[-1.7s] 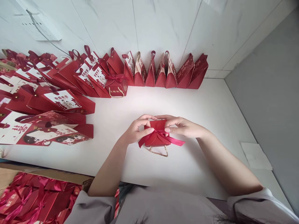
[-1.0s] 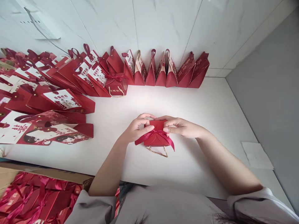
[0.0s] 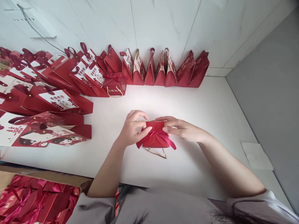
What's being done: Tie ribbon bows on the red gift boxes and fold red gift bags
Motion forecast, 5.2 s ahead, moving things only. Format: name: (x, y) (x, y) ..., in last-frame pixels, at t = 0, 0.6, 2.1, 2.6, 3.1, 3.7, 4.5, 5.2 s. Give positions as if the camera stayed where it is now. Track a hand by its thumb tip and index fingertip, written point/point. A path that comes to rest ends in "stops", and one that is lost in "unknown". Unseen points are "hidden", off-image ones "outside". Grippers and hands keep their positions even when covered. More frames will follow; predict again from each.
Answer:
red gift box with ribbon bow and gold cord handles: (156, 135) (158, 134) (158, 133) (158, 133) (160, 135) (161, 132) (159, 132) (157, 132)
left hand: (150, 127)/(143, 134) (154, 125)/(147, 134) (151, 122)/(146, 130) (160, 135)/(153, 130) (154, 123)/(151, 123) (155, 127)/(149, 131) (151, 121)/(147, 128) (155, 123)/(145, 128)
right hand: (164, 128)/(165, 138) (167, 128)/(171, 136) (168, 128)/(169, 135) (169, 116)/(168, 131) (169, 116)/(168, 129) (153, 155)/(152, 151) (145, 154)/(136, 146) (172, 176)/(157, 171)

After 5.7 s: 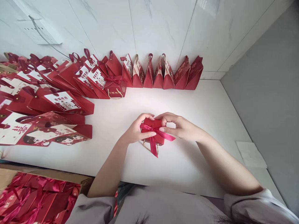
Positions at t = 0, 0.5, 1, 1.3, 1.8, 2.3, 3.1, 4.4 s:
left hand: (155, 134)/(154, 121) (154, 128)/(153, 121) (156, 126)/(152, 117) (144, 126)/(148, 118) (144, 127)/(143, 130) (150, 122)/(146, 128) (149, 115)/(154, 118) (141, 123)/(137, 130)
right hand: (161, 129)/(165, 131) (162, 119)/(162, 122) (159, 123)/(159, 114) (167, 113)/(164, 111) (158, 135)/(154, 120) (158, 135)/(154, 119) (160, 139)/(156, 141) (162, 130)/(155, 131)

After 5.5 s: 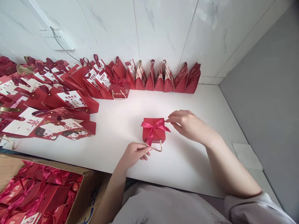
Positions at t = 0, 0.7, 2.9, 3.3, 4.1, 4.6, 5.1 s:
red gift box with ribbon bow and gold cord handles: (154, 130) (155, 131) (150, 108) (149, 105) (149, 104) (146, 105) (144, 104)
left hand: (151, 148)/(151, 154) (155, 126)/(153, 119) (144, 118)/(145, 104) (141, 109)/(146, 106) (146, 108)/(143, 99) (137, 105)/(142, 99) (133, 104)/(145, 105)
right hand: (172, 122)/(165, 123) (167, 137)/(172, 142) (158, 115)/(157, 103) (157, 113)/(157, 104) (150, 117)/(161, 101) (155, 112)/(155, 103) (155, 112)/(156, 101)

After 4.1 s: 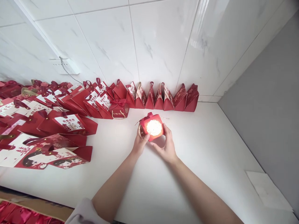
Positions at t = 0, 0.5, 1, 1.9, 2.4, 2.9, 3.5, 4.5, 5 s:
red gift box with ribbon bow and gold cord handles: (152, 127) (148, 127) (147, 126) (142, 127) (138, 125) (151, 127) (150, 128) (140, 119) (139, 121)
left hand: (149, 133)/(145, 122) (140, 129)/(144, 121) (135, 126)/(147, 126) (133, 128)/(147, 124) (132, 128)/(146, 126) (152, 141)/(143, 123) (151, 137)/(141, 123) (133, 125)/(135, 122) (130, 126)/(145, 125)
right hand: (153, 141)/(164, 124) (159, 136)/(158, 125) (159, 137)/(159, 123) (164, 133)/(164, 125) (163, 133)/(161, 128) (172, 128)/(165, 126) (170, 128)/(163, 126) (164, 131)/(161, 129) (163, 131)/(161, 129)

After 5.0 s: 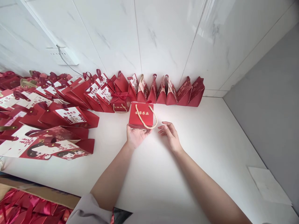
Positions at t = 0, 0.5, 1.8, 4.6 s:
red gift box with ribbon bow and gold cord handles: (141, 115) (159, 128) (154, 126) outside
left hand: (131, 120)/(146, 120) (143, 127)/(141, 115) (151, 130)/(149, 119) outside
right hand: (165, 126)/(163, 124) (183, 123)/(179, 121) (165, 136)/(161, 134) (174, 129)/(174, 132)

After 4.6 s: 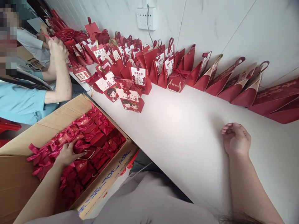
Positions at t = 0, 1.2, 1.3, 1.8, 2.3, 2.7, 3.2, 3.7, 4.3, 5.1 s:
red gift box with ribbon bow and gold cord handles: (83, 151) (75, 139) (75, 139) (75, 139) hidden hidden hidden hidden hidden hidden
red gift box with ribbon bow and gold cord handles: (177, 81) (177, 81) (177, 81) (177, 81) (177, 81) (175, 78) (183, 88) (187, 100) (200, 120) (207, 131)
left hand: (88, 150)/(79, 142) (110, 132)/(108, 123) (113, 130)/(109, 121) (112, 129)/(106, 120) (116, 116)/(117, 106) (155, 145)/(163, 132) (174, 127)/(176, 120) (195, 77)/(182, 82) (205, 121)/(210, 101) (206, 121)/(205, 120)
right hand: (235, 123)/(231, 127) (227, 122)/(222, 126) (225, 122)/(221, 125) (223, 119)/(216, 123) (194, 98)/(193, 100) (184, 70)/(186, 74) (195, 112)/(195, 112) (226, 121)/(221, 124) (236, 119)/(231, 114) (235, 131)/(231, 127)

